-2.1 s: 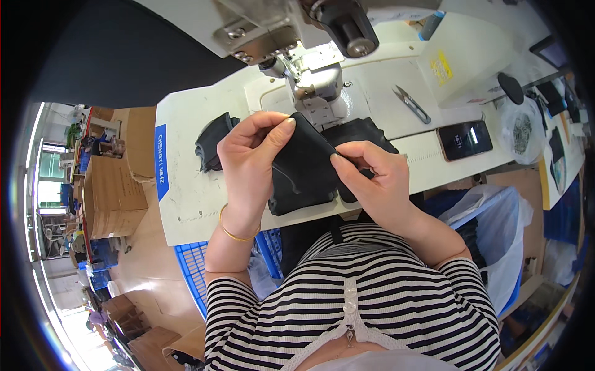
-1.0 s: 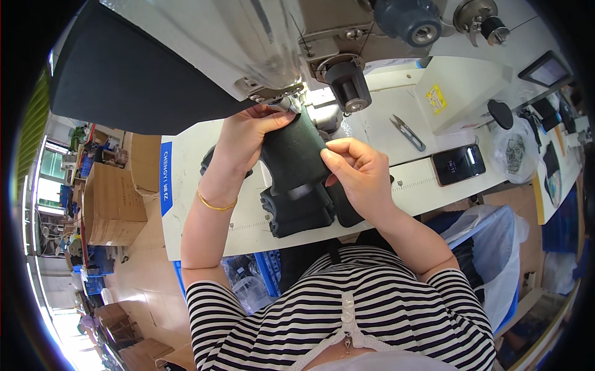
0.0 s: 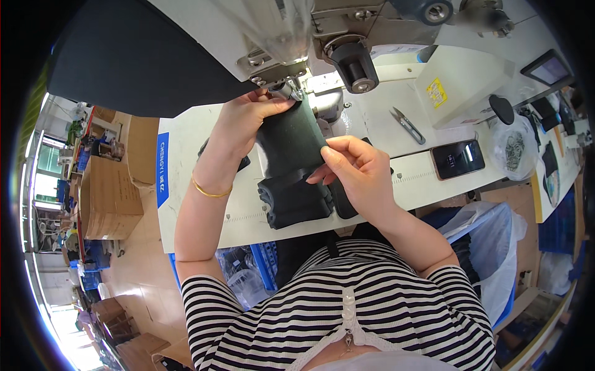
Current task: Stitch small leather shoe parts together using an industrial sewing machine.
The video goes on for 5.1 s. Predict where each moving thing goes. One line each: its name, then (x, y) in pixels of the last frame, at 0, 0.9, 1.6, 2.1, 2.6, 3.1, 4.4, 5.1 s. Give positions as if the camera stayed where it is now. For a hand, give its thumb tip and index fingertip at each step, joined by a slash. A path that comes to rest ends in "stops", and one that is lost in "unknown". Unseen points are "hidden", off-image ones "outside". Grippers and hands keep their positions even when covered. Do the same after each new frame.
dark leather shoe part pair: (291, 138) (286, 124) (301, 123) (304, 112) (298, 114) (296, 113) (292, 111) (284, 115)
left hand: (286, 103)/(283, 91) (267, 87)/(271, 75) (303, 139)/(293, 113) (299, 142)/(308, 126) (300, 145)/(310, 129) (295, 143)/(304, 129) (288, 109)/(290, 99) (283, 112)/(274, 94)
right hand: (323, 151)/(316, 149) (315, 135)/(306, 134) (317, 135)/(310, 126) (323, 130)/(317, 136) (322, 128)/(317, 137) (318, 129)/(314, 138) (305, 148)/(300, 156) (331, 175)/(328, 164)

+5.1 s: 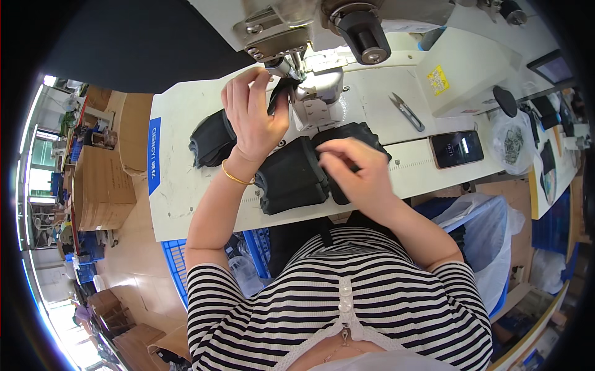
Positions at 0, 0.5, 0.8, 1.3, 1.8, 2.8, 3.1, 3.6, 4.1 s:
dark leather shoe part pair: (281, 93) (217, 136) (214, 138) stops
grey-edged dark shoe part: (290, 174) (290, 174) (290, 174) (301, 174) (324, 192) (318, 177) (319, 176) (306, 151) (301, 146)
black leather shoe part: (356, 139) (356, 139) (356, 139) (343, 164) (339, 152) hidden hidden hidden hidden
left hand: (279, 92)/(270, 72) (198, 135)/(200, 114) (221, 146)/(215, 130) (299, 153)/(289, 141) (307, 163)/(306, 159) (319, 149)/(317, 139) (315, 146)/(317, 139) (296, 124)/(293, 118) (289, 112)/(287, 105)
right hand: (328, 158)/(325, 147) (362, 156)/(379, 131) (362, 156)/(376, 143) (366, 155)/(371, 147) (352, 147)/(349, 135) (338, 154)/(336, 144) (337, 152)/(335, 143) (335, 150)/(332, 143) (333, 146)/(331, 142)

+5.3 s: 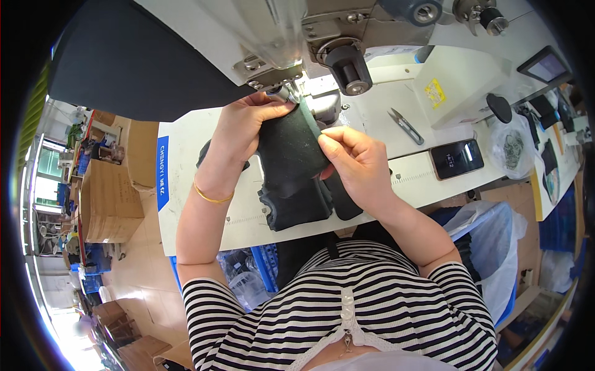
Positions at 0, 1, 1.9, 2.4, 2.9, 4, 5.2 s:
grey-edged dark shoe part: (291, 146) (287, 133) (302, 127) (299, 115) (299, 115) (297, 105) (290, 106)
left hand: (283, 105)/(282, 98) (277, 95)/(282, 83) (306, 141)/(295, 118) (303, 144)/(309, 133) (300, 146)/(312, 136) (287, 131)/(295, 114) (287, 108)/(288, 102)
right hand: (323, 138)/(315, 145) (320, 140)/(312, 141) (320, 133)/(310, 129) (323, 133)/(317, 140) (318, 136)/(318, 144) (314, 130)/(307, 141) (298, 157)/(297, 167)

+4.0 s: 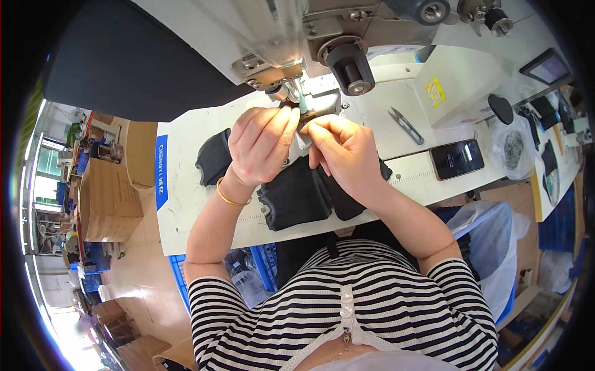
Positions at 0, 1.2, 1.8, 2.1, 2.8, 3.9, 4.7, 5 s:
grey-edged dark shoe part: (296, 104) (290, 106) (288, 104) (274, 108) (213, 158) stops
grey-edged dark shoe part: (295, 195) (295, 195) (295, 195) (295, 195) (295, 195) (294, 197) (304, 212) (317, 204)
black leather shoe part: (344, 198) (344, 198) (344, 198) (344, 198) (344, 198) (342, 182) (342, 193) (349, 193)
left hand: (286, 130)/(294, 112) (286, 107)/(287, 100) (282, 107)/(284, 100) (271, 110)/(271, 99) (309, 180)/(299, 161) (293, 176)/(286, 170) (312, 174)/(305, 169) (313, 173)/(308, 166)
right hand: (313, 129)/(306, 140) (297, 156)/(296, 166) (300, 177)/(296, 176) (351, 177)/(370, 148) (360, 164)/(373, 149) (367, 166)/(375, 163) (335, 178)/(329, 168) (336, 183)/(332, 170)

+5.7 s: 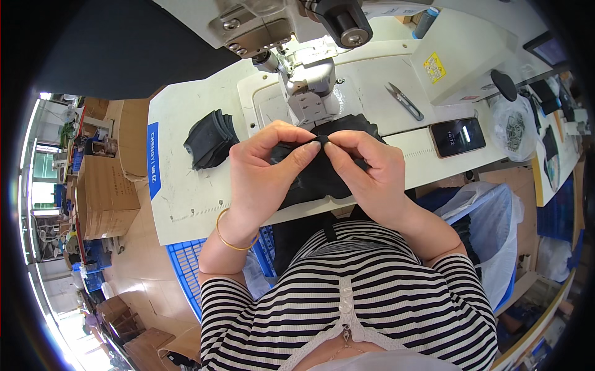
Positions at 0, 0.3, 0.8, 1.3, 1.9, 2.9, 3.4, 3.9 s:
grey-edged dark shoe part: (316, 173) (304, 150) (305, 151) (287, 138) (282, 110) (280, 107) (274, 110) (272, 100)
left hand: (313, 146)/(310, 139) (285, 129)/(282, 123) (279, 122)/(277, 114) (277, 100)/(277, 95) (276, 78)/(272, 74) (273, 72)/(271, 59) (272, 75)/(270, 64) (249, 61)/(258, 52)
right hand: (331, 151)/(329, 142) (336, 156)/(336, 148) (334, 155)/(335, 150) (328, 146)/(324, 142) (322, 114)/(313, 117) (317, 111)/(308, 114) (317, 119)/(308, 122) (307, 102)/(300, 103)

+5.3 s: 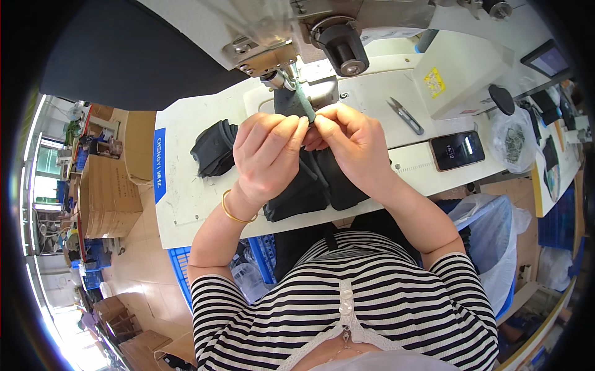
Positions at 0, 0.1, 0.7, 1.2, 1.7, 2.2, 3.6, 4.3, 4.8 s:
grey-edged dark shoe part: (293, 102) (292, 101) (289, 101) (289, 95) (285, 93) (286, 96) (213, 150) stops
grey-edged dark shoe part: (298, 186) (298, 186) (298, 186) (298, 186) (298, 186) (298, 186) (298, 186) (285, 186) (310, 184)
black leather shoe part: (345, 187) (345, 187) (345, 187) (345, 187) (345, 187) (345, 187) (345, 187) (342, 157) (338, 175)
left hand: (292, 139)/(303, 120) (292, 134)/(303, 122) (288, 130)/(300, 120) (282, 116)/(291, 106) (279, 101)/(284, 90) (280, 100)/(283, 89) (221, 164)/(216, 141) (282, 166)/(281, 156) (312, 161)/(304, 156)
right hand: (318, 118)/(312, 128) (318, 117)/(313, 127) (314, 119)/(310, 129) (308, 111)/(302, 121) (304, 126)/(300, 136) (295, 140)/(293, 150) (366, 156)/(377, 141) (370, 143)/(372, 132) (330, 164)/(328, 156)

